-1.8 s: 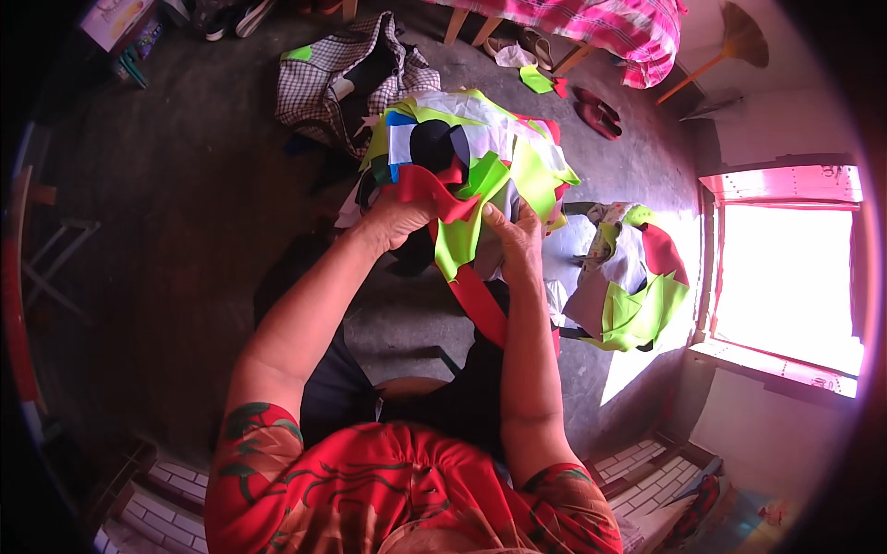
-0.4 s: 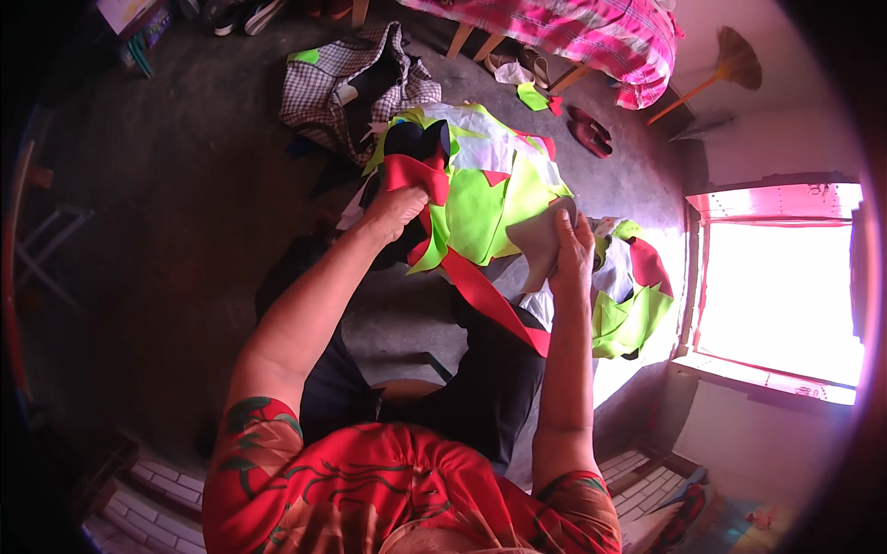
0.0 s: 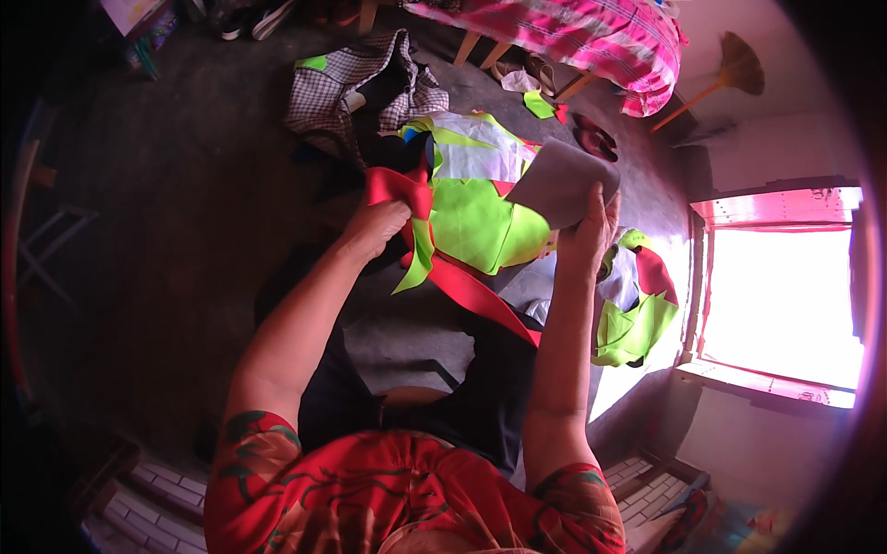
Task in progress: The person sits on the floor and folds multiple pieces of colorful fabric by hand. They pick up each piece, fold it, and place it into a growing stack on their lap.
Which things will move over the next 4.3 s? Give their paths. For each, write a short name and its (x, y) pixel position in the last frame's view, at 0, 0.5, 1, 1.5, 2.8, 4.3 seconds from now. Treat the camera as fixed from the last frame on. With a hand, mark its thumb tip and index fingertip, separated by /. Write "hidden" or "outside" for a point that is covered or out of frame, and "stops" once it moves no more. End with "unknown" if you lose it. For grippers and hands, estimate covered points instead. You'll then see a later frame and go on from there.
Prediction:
gray fabric piece: (560, 184) (472, 181) (474, 182) (471, 179) (463, 194) (463, 194)
neon green fabric piece: (419, 249) (388, 244) (393, 235) (386, 235) (439, 254) (487, 199)
long red fabric strip: (399, 190) (370, 190) (370, 185) (363, 184) (451, 201) (446, 185)
bunch of navy fabric pieces: (396, 155) (366, 153) (367, 148) (360, 147) (435, 166) (419, 142)
left hand: (427, 193)/(426, 181) (395, 195)/(393, 187) (397, 188)/(396, 180) (390, 187)/(388, 180) (456, 217)/(452, 207) (448, 173)/(447, 164)
right hand: (600, 184)/(598, 176) (459, 232)/(458, 204) (451, 219)/(453, 205) (453, 203)/(458, 205) (484, 189)/(483, 192) (510, 185)/(505, 175)

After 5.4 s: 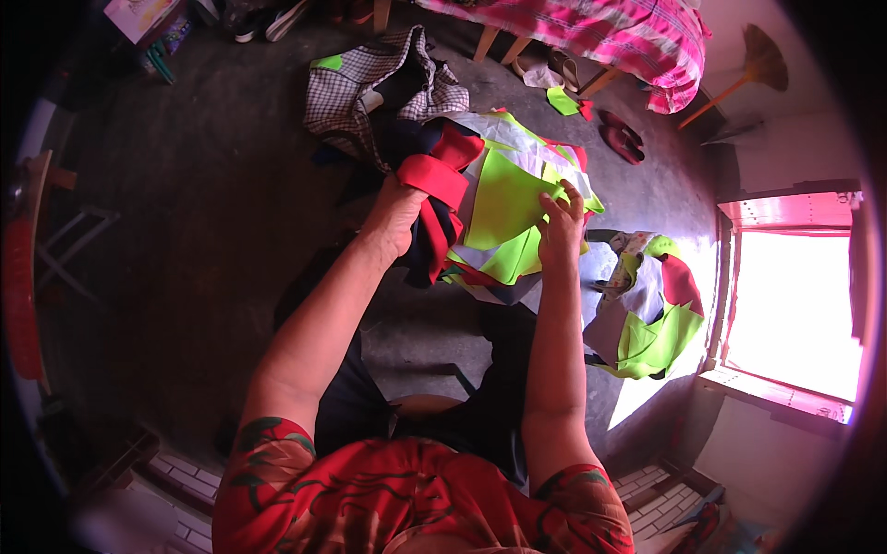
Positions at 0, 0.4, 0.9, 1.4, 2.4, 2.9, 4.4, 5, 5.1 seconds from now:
long red fabric strip: (434, 180) (436, 181) (432, 178) (437, 179) (437, 180) (448, 190) (468, 224) stops
bunch of navy fabric pieces: (413, 144) (415, 145) (412, 145) (418, 144) (421, 145) (438, 150) (457, 170) (469, 171) (470, 172)
left hand: (441, 170)/(442, 166) (443, 171)/(445, 167) (440, 168)/(441, 163) (447, 172)/(448, 168) (449, 171)/(449, 168) (464, 189)/(464, 179) (476, 216)/(476, 207) (467, 193)/(477, 198) (464, 192)/(475, 199)
right hand: (544, 194)/(560, 182) (554, 204)/(571, 188) (501, 222)/(507, 203) (488, 251)/(483, 224) (487, 254)/(497, 247) (492, 211)/(491, 211) (498, 204)/(496, 195) (523, 199)/(511, 202) (526, 199)/(513, 201)

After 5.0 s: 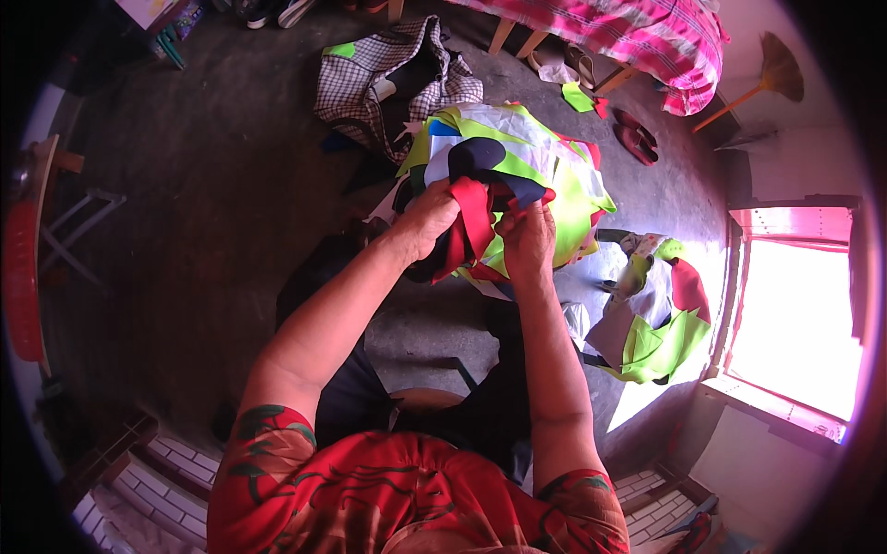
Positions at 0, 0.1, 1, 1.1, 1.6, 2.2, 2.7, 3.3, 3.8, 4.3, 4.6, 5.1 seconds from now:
long red fabric strip: (471, 215) (472, 215) (460, 198) (466, 197) (478, 229) (506, 216) (473, 232) (490, 199) (499, 204) (485, 214) (477, 218) (464, 216)
bunch of navy fabric pieces: (481, 163) (482, 164) (471, 153) (476, 154) (457, 155) (445, 160) (439, 152) (419, 144) (426, 147) (447, 143) (451, 149) (427, 138)
left hand: (477, 186)/(488, 191) (475, 185)/(486, 192) (472, 172)/(482, 179) (476, 182)/(487, 184) (479, 172)/(493, 167) (454, 152)/(466, 156) (446, 138)/(456, 141) (425, 127)/(434, 130) (447, 140)/(442, 138) (476, 161)/(473, 155) (476, 171)/(475, 156) (457, 158)/(451, 143)
right hand: (535, 195)/(523, 197) (538, 195)/(524, 196) (466, 216)/(485, 195) (467, 218)/(485, 201) (499, 199)/(496, 199) (555, 190)/(543, 192) (481, 220)/(493, 189) (545, 189)/(522, 177) (558, 193)/(518, 175) (525, 201)/(510, 196) (490, 210)/(496, 198) (463, 227)/(464, 212)

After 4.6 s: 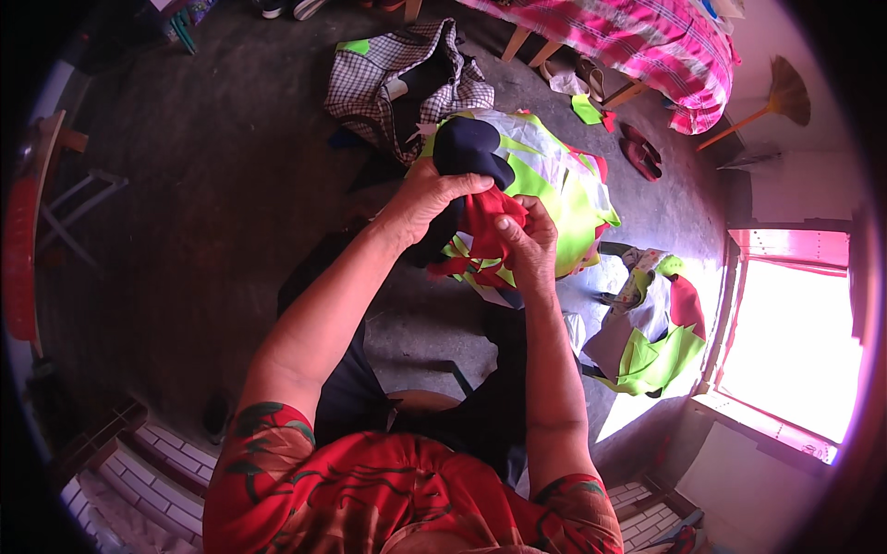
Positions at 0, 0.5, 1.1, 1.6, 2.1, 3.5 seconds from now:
short red fabric piece: hidden hidden hidden hidden (451, 135) (547, 195)
long red fabric strip: (488, 224) (474, 222) (470, 212) (471, 195) (496, 211) (525, 236)
bunch of navy fabric pieces: (467, 155) (444, 142) (423, 132) (396, 125) (403, 123) (487, 177)
left hand: (491, 178)/(490, 163) (472, 164)/(467, 148) (457, 142)/(448, 124) (427, 121)/(416, 109) (436, 121)/(428, 111) (525, 234)/(513, 197)
right hand: (500, 218)/(506, 206) (472, 232)/(474, 218) (475, 234)/(474, 217) (498, 214)/(497, 204) (551, 209)/(543, 210) (565, 209)/(545, 190)

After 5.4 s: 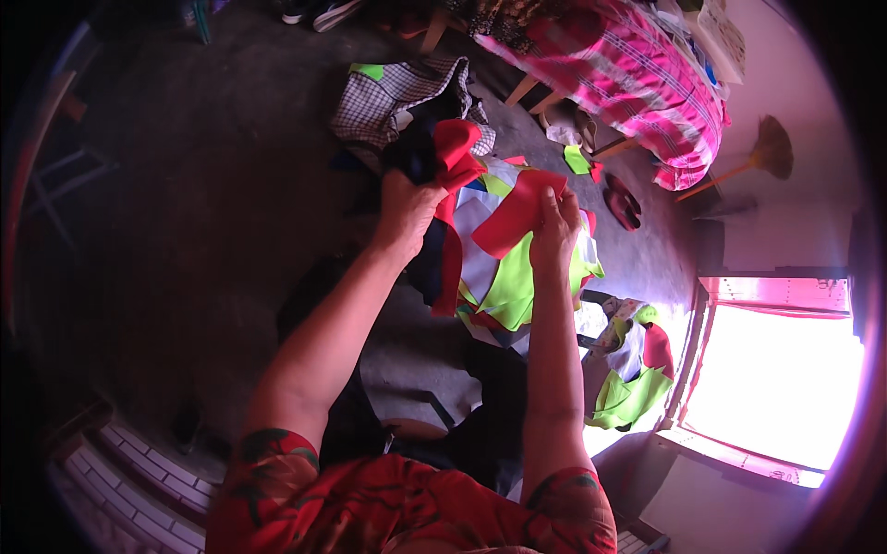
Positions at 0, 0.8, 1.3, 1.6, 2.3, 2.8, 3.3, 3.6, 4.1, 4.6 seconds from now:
short red fabric piece: (517, 212) (517, 186) (505, 191) (510, 189) (484, 199) hidden hidden hidden (540, 206) (540, 206)
long red fabric strip: (455, 173) (459, 169) (456, 171) (460, 171) (458, 169) (509, 194) (517, 240) (513, 253) (534, 271) (535, 271)
bunch of navy fabric pieces: (419, 159) (418, 157) (415, 160) (417, 157) (412, 157) (473, 190) (491, 223) (487, 213) (485, 200) (511, 226)
left hand: (469, 175)/(451, 150) (472, 179)/(457, 160) (463, 181)/(451, 165) (466, 180)/(455, 166) (459, 181)/(451, 166) (514, 227)/(512, 193) (525, 248)/(522, 219) (520, 237)/(517, 211) (506, 212)/(503, 201) (529, 272)/(520, 244)
right hand: (550, 189)/(549, 184) (537, 166)/(544, 157) (537, 174)/(548, 159) (497, 212)/(506, 203) (494, 199)/(504, 177) (573, 251)/(558, 221) (504, 290)/(518, 252) (510, 284)/(513, 271) (543, 278)/(545, 257) (520, 283)/(538, 250)

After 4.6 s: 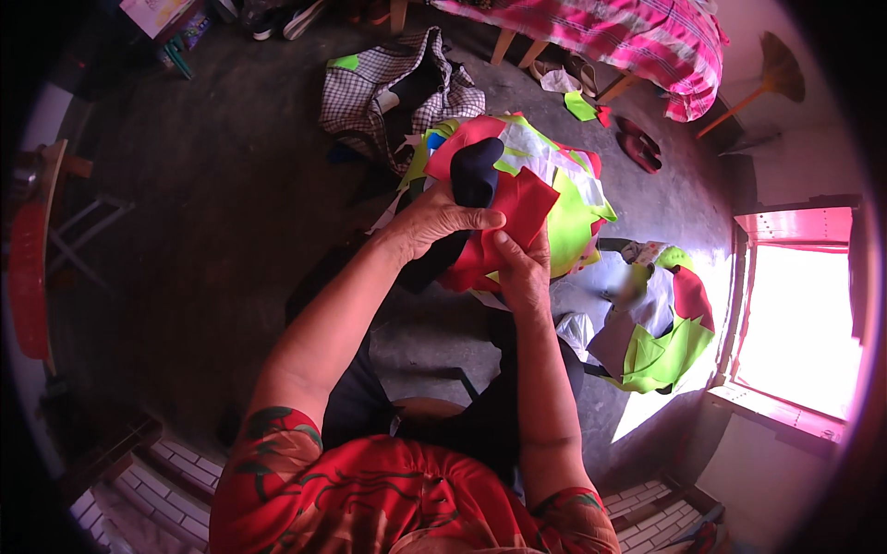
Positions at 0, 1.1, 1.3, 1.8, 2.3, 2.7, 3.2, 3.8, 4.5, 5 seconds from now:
long red fabric strip: (513, 219) (531, 216) (575, 224) (564, 242) (534, 218) (503, 243) (437, 216) (443, 176) (530, 149) (531, 167)
bunch of navy fabric pieces: (473, 175) (438, 146) (426, 144) (381, 128) (438, 145) (467, 164) (390, 124) (336, 123) (371, 124) (330, 122)
left hand: (500, 220)/(490, 192) (463, 180)/(457, 165) (452, 180)/(445, 168) (420, 149)/(415, 128) (468, 182)/(462, 166) (499, 214)/(496, 180) (415, 143)/(414, 139) (369, 142)/(369, 131) (421, 147)/(403, 146) (363, 114)/(356, 114)
right hand: (499, 234)/(517, 196) (547, 228)/(551, 214) (599, 229)/(587, 209) (616, 227)/(598, 200) (543, 226)/(555, 186) (512, 261)/(501, 206) (463, 290)/(450, 261) (512, 228)/(505, 214) (601, 147)/(603, 152) (627, 162)/(633, 161)

